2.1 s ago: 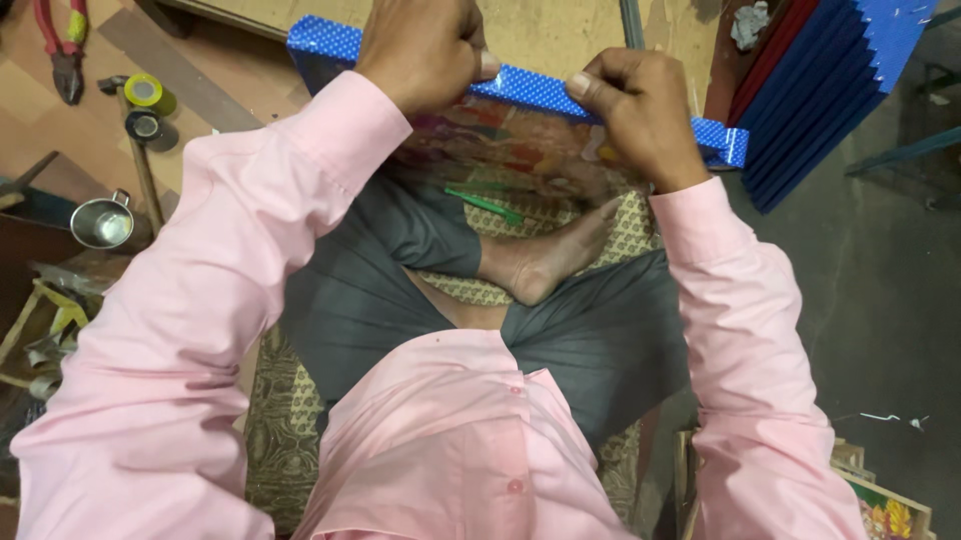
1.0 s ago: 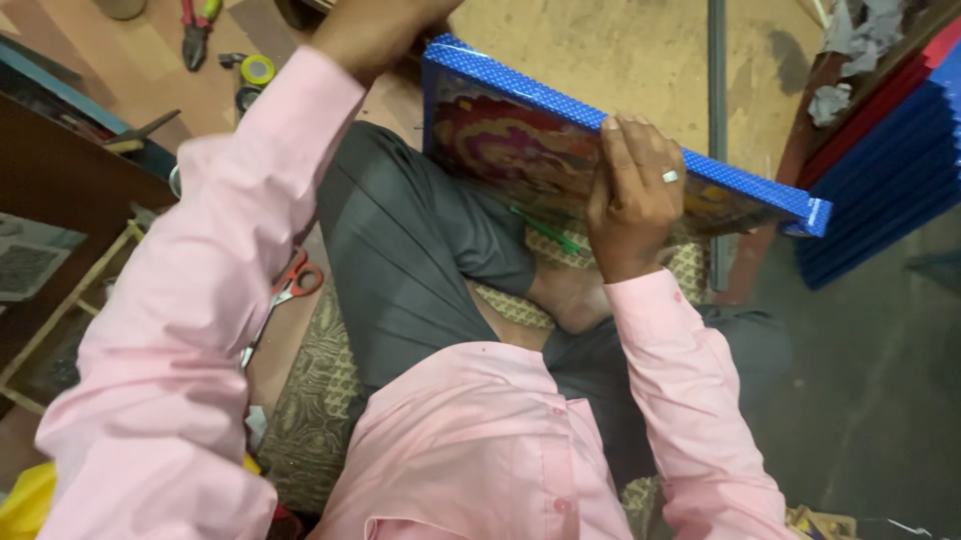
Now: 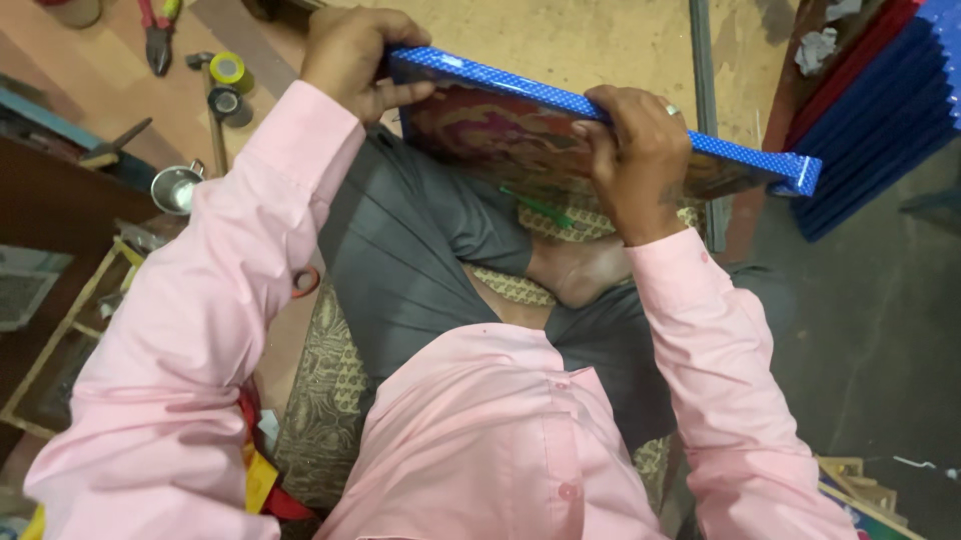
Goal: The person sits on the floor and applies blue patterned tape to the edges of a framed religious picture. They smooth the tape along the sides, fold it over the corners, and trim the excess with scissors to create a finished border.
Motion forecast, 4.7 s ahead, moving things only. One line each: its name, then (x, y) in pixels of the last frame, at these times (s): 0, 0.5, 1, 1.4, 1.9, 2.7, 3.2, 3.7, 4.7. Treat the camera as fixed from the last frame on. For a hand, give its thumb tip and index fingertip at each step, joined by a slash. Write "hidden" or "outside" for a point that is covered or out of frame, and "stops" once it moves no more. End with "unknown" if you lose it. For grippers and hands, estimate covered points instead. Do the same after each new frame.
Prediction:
framed religious picture: (563, 143) (583, 141) (550, 144) (558, 144) (553, 136) (589, 136) (604, 61) (577, 21) (562, 62)
roll of blue patterned tape: (799, 177) (799, 177) (785, 185) (761, 189) hidden hidden hidden (653, 187) (619, 158)
left hand: (411, 31)/(412, 32) (503, 64)/(504, 33) (691, 189)/(742, 147) (773, 188)/(774, 172) (769, 169)/(762, 171) (425, 67)/(423, 47) outside (477, 78)/(482, 82) (615, 195)/(619, 167)
right hand: (582, 122)/(594, 98) (579, 119)/(598, 97) (830, 168)/(806, 157) (790, 177)/(783, 165) (801, 165)/(799, 156) (780, 138)/(808, 118) (758, 32)/(766, 10) (668, 89)/(652, 89) (640, 123)/(621, 125)

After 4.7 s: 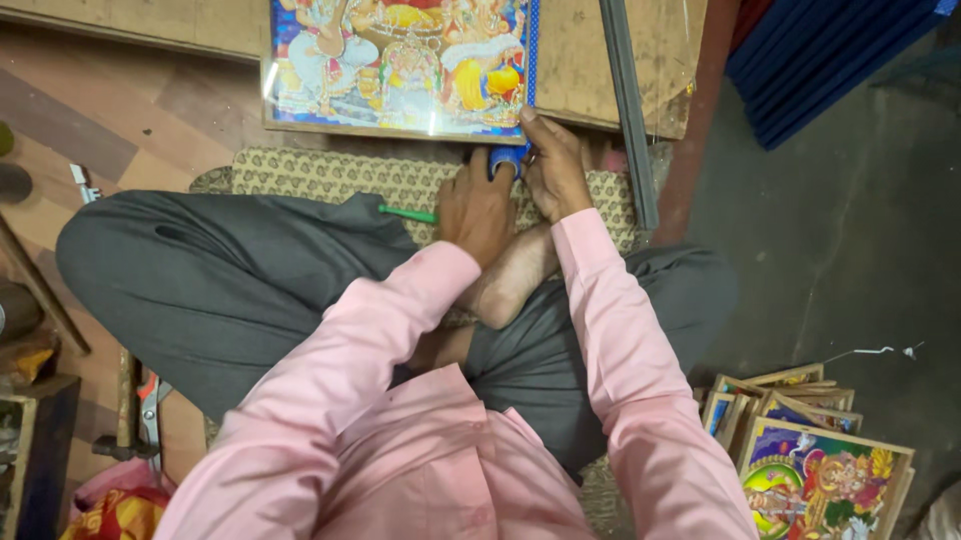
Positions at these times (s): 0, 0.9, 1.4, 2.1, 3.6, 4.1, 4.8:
framed religious picture: (402, 37) (403, 67) (399, 84) (402, 66) (407, 36) (403, 33) outside
roll of blue patterned tape: (506, 160) (229, 141) (203, 130) (203, 127) (242, 142) (251, 143) (782, 175)
left hand: (511, 204)/(509, 169) (275, 145)/(224, 151) (264, 141)/(250, 121) (269, 131)/(256, 117) (291, 127)/(285, 133) (289, 129)/(288, 133) outside
right hand: (525, 106)/(505, 107) (529, 111)/(513, 112) (528, 156)/(536, 128) (528, 140)/(537, 132) (533, 106)/(558, 110) (307, 120)/(325, 111) (372, 154)/(383, 137)

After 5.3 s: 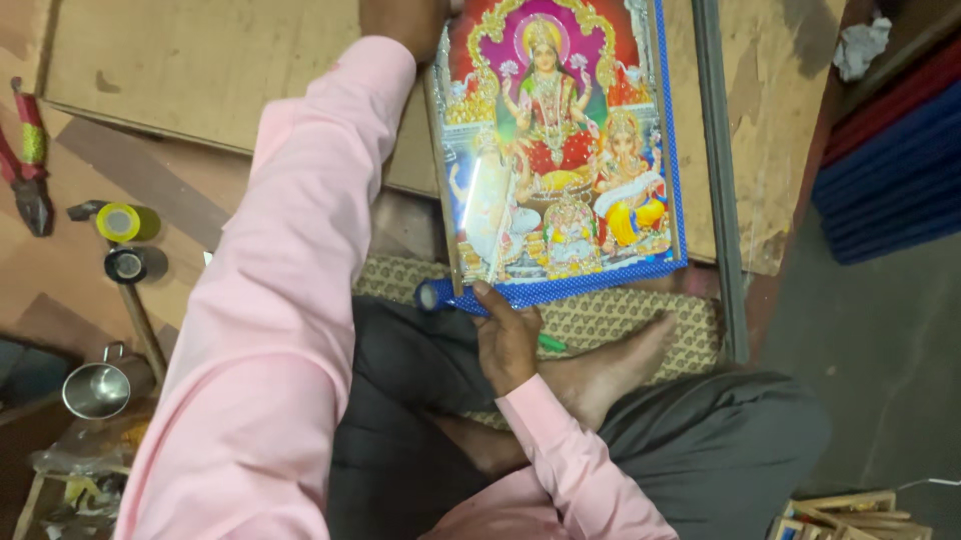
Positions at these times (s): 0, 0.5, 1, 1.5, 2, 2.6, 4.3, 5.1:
framed religious picture: (556, 132) (522, 168) (716, 305) (610, 316) (683, 522) (689, 517) (667, 488) (649, 521)
right hand: (480, 289)/(493, 268) (514, 337)/(519, 306) (895, 508)/(893, 442) (944, 504)/(923, 430) outside/(949, 504) outside (883, 517)/outside (861, 525)/outside

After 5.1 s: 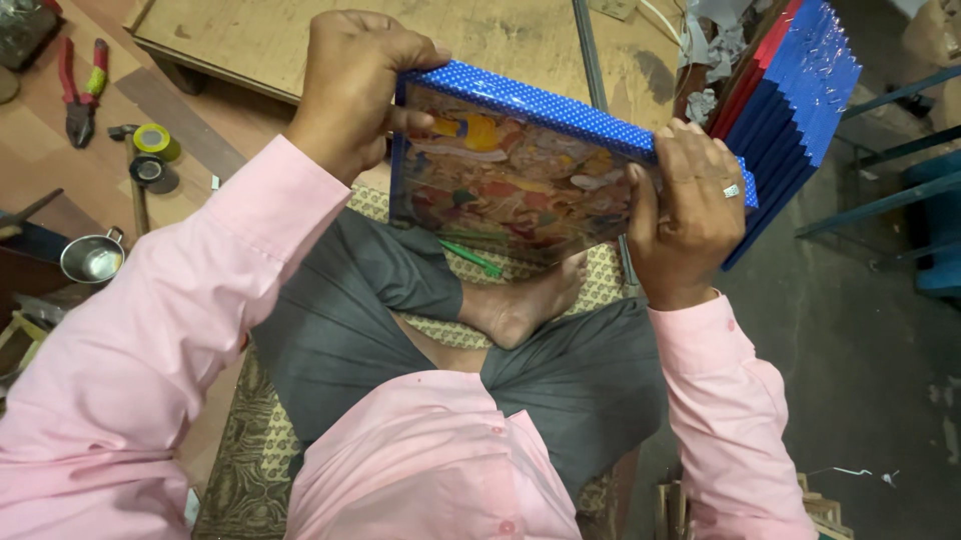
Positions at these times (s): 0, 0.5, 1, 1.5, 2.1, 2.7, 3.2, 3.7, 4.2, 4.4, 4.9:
framed religious picture: (526, 168) (508, 173) (501, 178) (564, 178) (535, 183) (523, 149) (535, 164) (534, 137) (508, 122) (449, 114) (450, 125)
roll of blue patterned tape: (748, 192) (748, 192) (748, 192) (719, 208) (693, 223) (689, 208) (709, 190) (547, 237) stops
left hand: (433, 44)/(422, 64) (429, 42)/(422, 62) (409, 48)/(412, 55) (546, 143)/(575, 89) (730, 216)/(736, 198) (690, 186)/(689, 166) (419, 70)/(413, 39) (376, 118)/(367, 109) (361, 114)/(357, 126) (331, 100)/(329, 110) (342, 95)/(333, 97)
right hand: (637, 164)/(660, 130) (556, 137)/(549, 93) (531, 138)/(542, 110) (678, 159)/(731, 108) (754, 213)/(733, 193) (745, 174)/(740, 160) (750, 144)/(742, 130) (611, 88)/(643, 92) (652, 86)/(654, 68) (572, 170)/(571, 151) (557, 187)/(544, 187)

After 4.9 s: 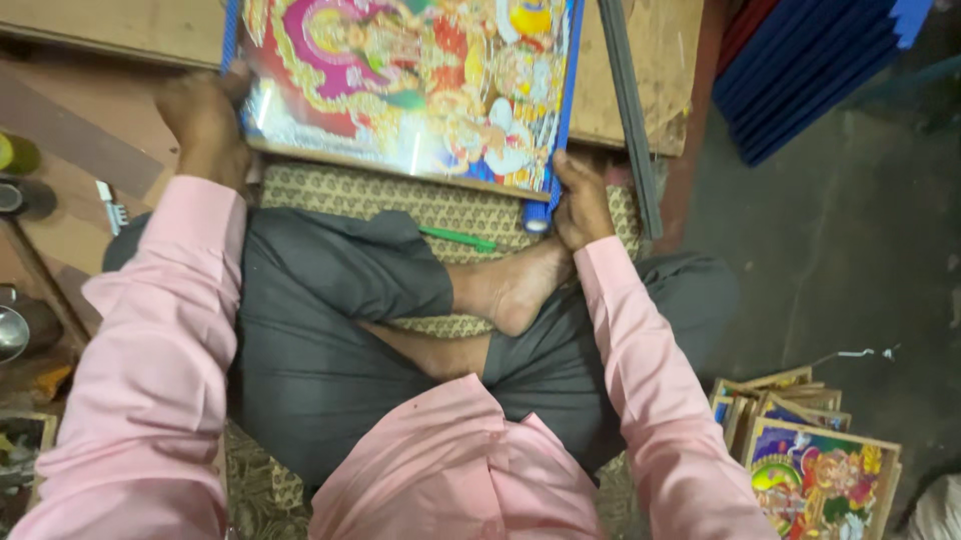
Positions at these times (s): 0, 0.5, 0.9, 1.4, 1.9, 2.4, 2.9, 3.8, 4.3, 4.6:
framed religious picture: (402, 75) (406, 82) (414, 76) (405, 93) (395, 108) (402, 113) (417, 94) (418, 107) (410, 100) (404, 102)
roll of blue patterned tape: (536, 216) (536, 216) (549, 208) (259, 166) (195, 137) (190, 130) (195, 122) (205, 135) (198, 137) (191, 137)
left hand: (237, 52)/(225, 58) (515, 246)/(523, 215) (545, 234)/(550, 214) (285, 193)/(248, 186) (238, 153)/(215, 131) (227, 147)/(219, 105) (232, 122)/(224, 107) (231, 125)/(214, 109) (230, 120)/(215, 112) (227, 116)/(220, 105)
right hand: (557, 144)/(539, 140) (577, 138)/(556, 136) (563, 145)/(552, 143) (567, 144)/(557, 141) (583, 156)/(581, 143) (567, 180)/(571, 169) (567, 174)/(576, 166) (569, 171)/(578, 151) (547, 171)/(566, 140) (420, 207)/(464, 132)

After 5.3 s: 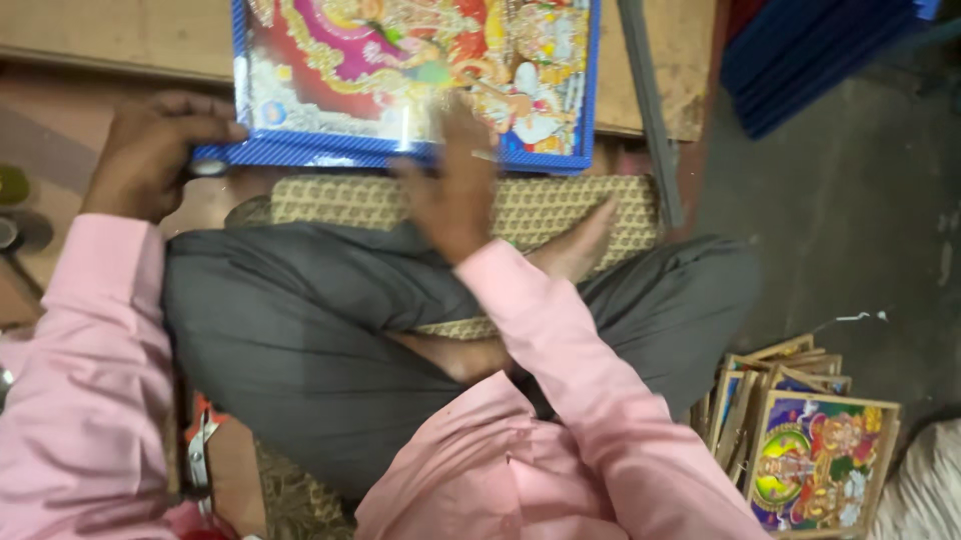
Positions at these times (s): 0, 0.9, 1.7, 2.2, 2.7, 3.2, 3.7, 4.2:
framed religious picture: (417, 63) outside (458, 8) (462, 19) (455, 23) (461, 28) stops
roll of blue patterned tape: (209, 160) (289, 189) (366, 176) (373, 177) stops
green cutter knife: (484, 241) (484, 241) (484, 241) (468, 232) (464, 230) (468, 233) (461, 230) hidden
left hand: (230, 135)/(226, 123) (291, 154)/(289, 144) (377, 145)/(371, 136) (372, 148)/(375, 140) (369, 147)/(376, 142) (369, 148)/(374, 139) (372, 154)/(377, 144) (371, 144)/(375, 144)
right hand: (397, 166)/(440, 109) outside (674, 60)/(677, 40) (472, 230)/(453, 203) (470, 245)/(448, 218) (477, 254)/(458, 229) (471, 247)/(449, 219) (440, 231)/(448, 196)

